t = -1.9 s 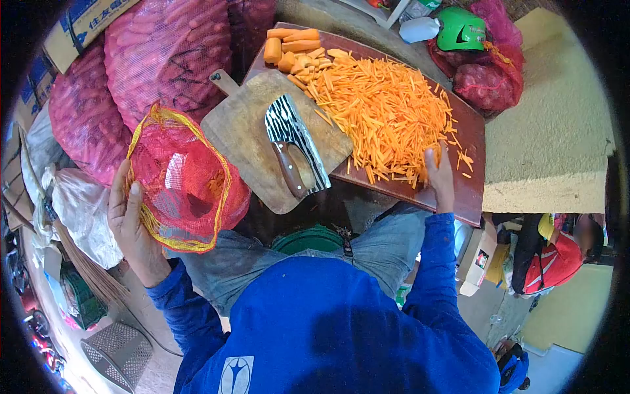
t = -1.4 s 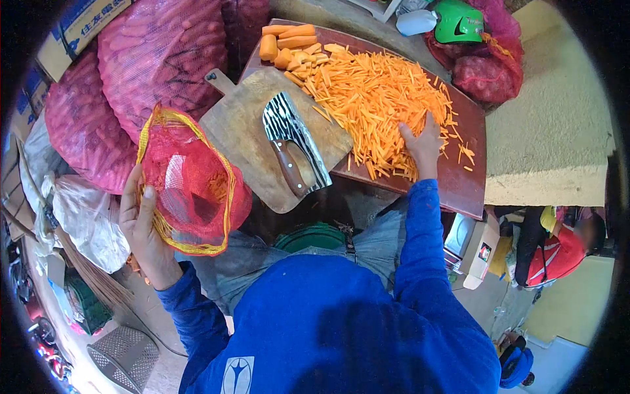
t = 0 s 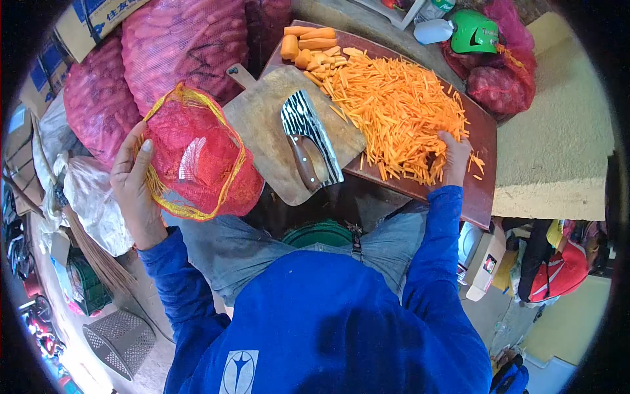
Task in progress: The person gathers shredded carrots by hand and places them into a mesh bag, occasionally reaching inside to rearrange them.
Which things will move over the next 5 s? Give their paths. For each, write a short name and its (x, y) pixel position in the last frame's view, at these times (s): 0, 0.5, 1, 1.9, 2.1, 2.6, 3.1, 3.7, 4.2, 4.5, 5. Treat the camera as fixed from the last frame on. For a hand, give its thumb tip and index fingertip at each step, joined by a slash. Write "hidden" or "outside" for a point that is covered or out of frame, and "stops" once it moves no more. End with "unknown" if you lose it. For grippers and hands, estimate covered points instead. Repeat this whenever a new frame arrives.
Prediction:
red mesh bag with yellow rim: (200, 156) (199, 154) (200, 151) (184, 168) (183, 167) (184, 169) (157, 148) (176, 150) (186, 153) (199, 155) (208, 161)
handful of shredded carrots: (448, 128) (456, 118) (408, 77) (169, 151) (175, 153) hidden hidden hidden hidden hidden hidden
left hand: (146, 141)/(142, 123) (152, 136)/(147, 117) (168, 129)/(163, 113) (138, 148)/(132, 134) (143, 148)/(137, 135) (132, 161)/(127, 151) (85, 118)/(82, 108) (134, 145)/(132, 132) (154, 153)/(158, 155) (158, 160)/(163, 158) (166, 165)/(169, 157)
right hand: (442, 130)/(446, 124) (455, 117)/(459, 113) (405, 82)/(407, 72) (164, 157)/(166, 144) (166, 158)/(173, 141) (163, 156)/(181, 144) (171, 110)/(182, 100) (210, 99)/(210, 97) (232, 153)/(217, 148) (287, 192)/(274, 180) (281, 199)/(262, 176)

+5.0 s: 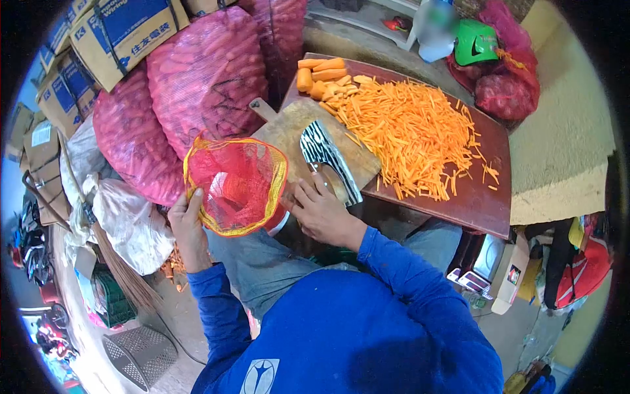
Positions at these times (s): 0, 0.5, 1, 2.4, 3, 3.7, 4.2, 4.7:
red mesh bag with yellow rim: (236, 187) (243, 188) (257, 183) (245, 180) (246, 177) (227, 165) (226, 165) (217, 194)
handful of shredded carrots: hidden hidden hidden (440, 138) (453, 135) (452, 109) (307, 105) (199, 163)
left hand: (199, 190)/(201, 183) (205, 188)/(207, 179) (225, 178)/(228, 171) (196, 174)/(200, 166) (196, 162)/(209, 151) (171, 143)/(180, 138) (175, 142)/(183, 137) (163, 164)/(169, 157)
right hand: (303, 221)/(286, 200) (314, 215)/(300, 196) (403, 193)/(440, 164) (438, 146)/(441, 130) (447, 139)/(448, 127) (445, 114)/(447, 102) (302, 122)/(301, 94) (195, 176)/(192, 163)

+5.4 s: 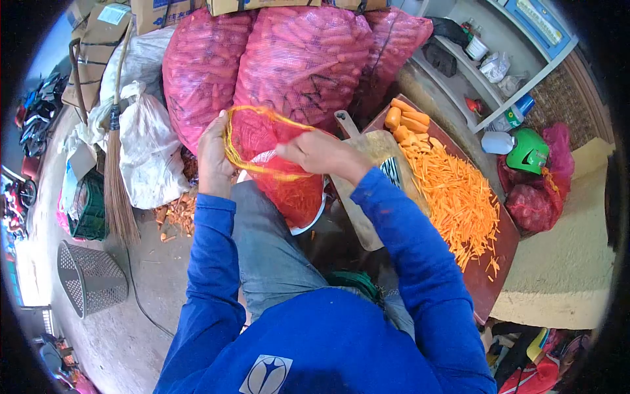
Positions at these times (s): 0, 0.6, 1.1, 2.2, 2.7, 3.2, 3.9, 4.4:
red mesh bag with yellow rim: (282, 167) (286, 125) (292, 149) (356, 157) (339, 169) (337, 162) (333, 154) (335, 147)
handful of shredded carrots: hidden hidden hidden hidden hidden (476, 213) (485, 218) (496, 213)
left hand: (222, 112)/(235, 108) (207, 38)/(223, 37) (208, 60)/(227, 59) (307, 115)/(316, 100) (288, 135)/(302, 128) unknown
right hand: (279, 151)/(296, 150) (348, 47)/(340, 45) (358, 114)/(342, 108) (454, 228)/(475, 211) (481, 198)/(494, 192) (465, 215)/(479, 196) (472, 224)/(480, 214) (494, 217)/(498, 208)

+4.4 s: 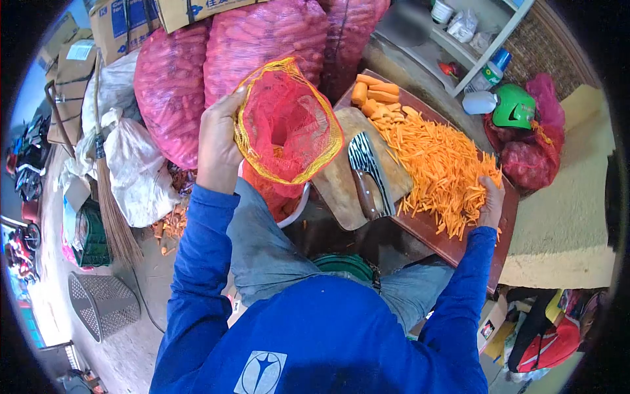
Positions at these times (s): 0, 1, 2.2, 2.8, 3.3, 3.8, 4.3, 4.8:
red mesh bag with yellow rim: (285, 130) (300, 122) (252, 134) (259, 130) (275, 136) (273, 139) (255, 143) (281, 138)
handful of shredded carrots: (484, 172) (463, 150) hidden hidden hidden hidden hidden hidden
left hand: (240, 91)/(253, 85) (264, 81)/(275, 79) (201, 84)/(211, 79) (202, 89)/(215, 84) (226, 104)/(243, 93) (228, 103)/(234, 96) (203, 109)/(214, 101) (241, 110)/(242, 99)
right hand: (483, 177)/(487, 167) (461, 152)/(462, 146) (251, 123)/(255, 114) (362, 138)/(356, 125) (483, 232)/(498, 230) (479, 203)/(478, 200) (489, 157)/(493, 156) (493, 189)/(491, 186)

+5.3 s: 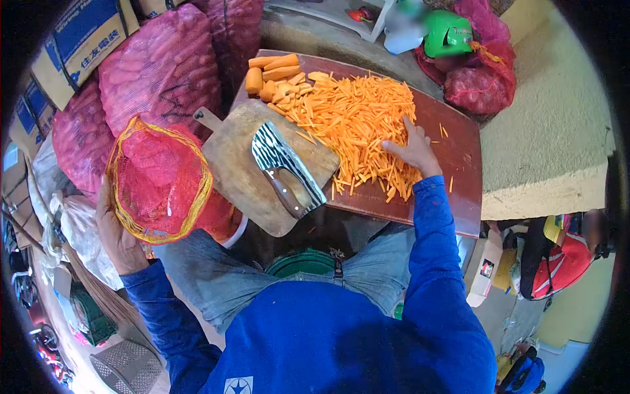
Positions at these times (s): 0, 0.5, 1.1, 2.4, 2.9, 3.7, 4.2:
red mesh bag with yellow rim: (165, 183) (169, 185) (161, 179) (160, 202) (149, 188) (145, 195) (151, 197)
handful of shredded carrots: hidden (399, 143) (426, 133) (131, 173) hidden hidden hidden
left hand: (104, 182)/(115, 163) (110, 179)/(120, 163) (102, 170)/(110, 158) (103, 169)/(108, 157) (91, 183)/(95, 173) (112, 181)/(115, 173) (114, 188)/(119, 180)
right hand: (384, 147)/(407, 117) (392, 153)/(402, 128) (424, 137)/(426, 125) (123, 166)/(122, 158) (141, 163)/(139, 160) (147, 164)/(139, 163) (166, 207)/(152, 189)

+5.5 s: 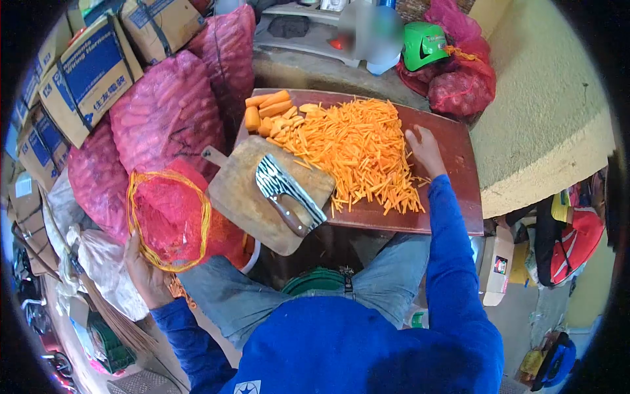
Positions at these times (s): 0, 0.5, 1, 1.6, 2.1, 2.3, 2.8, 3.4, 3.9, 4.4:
red mesh bag with yellow rim: (177, 219) (178, 221) (180, 219) (182, 219) (185, 217) (185, 218) (186, 219) (187, 216) (181, 209) (177, 202)
handful of shredded carrots: hidden hidden hidden hidden hidden hidden hidden (393, 150) (392, 149) (409, 143)
left hand: (135, 232)/(139, 222) (139, 234)/(144, 225) (144, 232)/(145, 222) (153, 241)/(154, 238) (155, 236)/(156, 231) (153, 242)/(153, 232) (156, 240)/(156, 232) (156, 235)/(157, 226) (142, 223)/(146, 212) (133, 211)/(139, 195)
right hand: (407, 132)/(416, 126) (363, 100)/(368, 97) (388, 133)/(391, 129) (424, 165)/(435, 144) (396, 188)/(413, 158) (409, 176)/(414, 152) (381, 166)/(396, 138) (379, 167)/(395, 134) (386, 160)/(393, 141) (406, 148)/(408, 135)

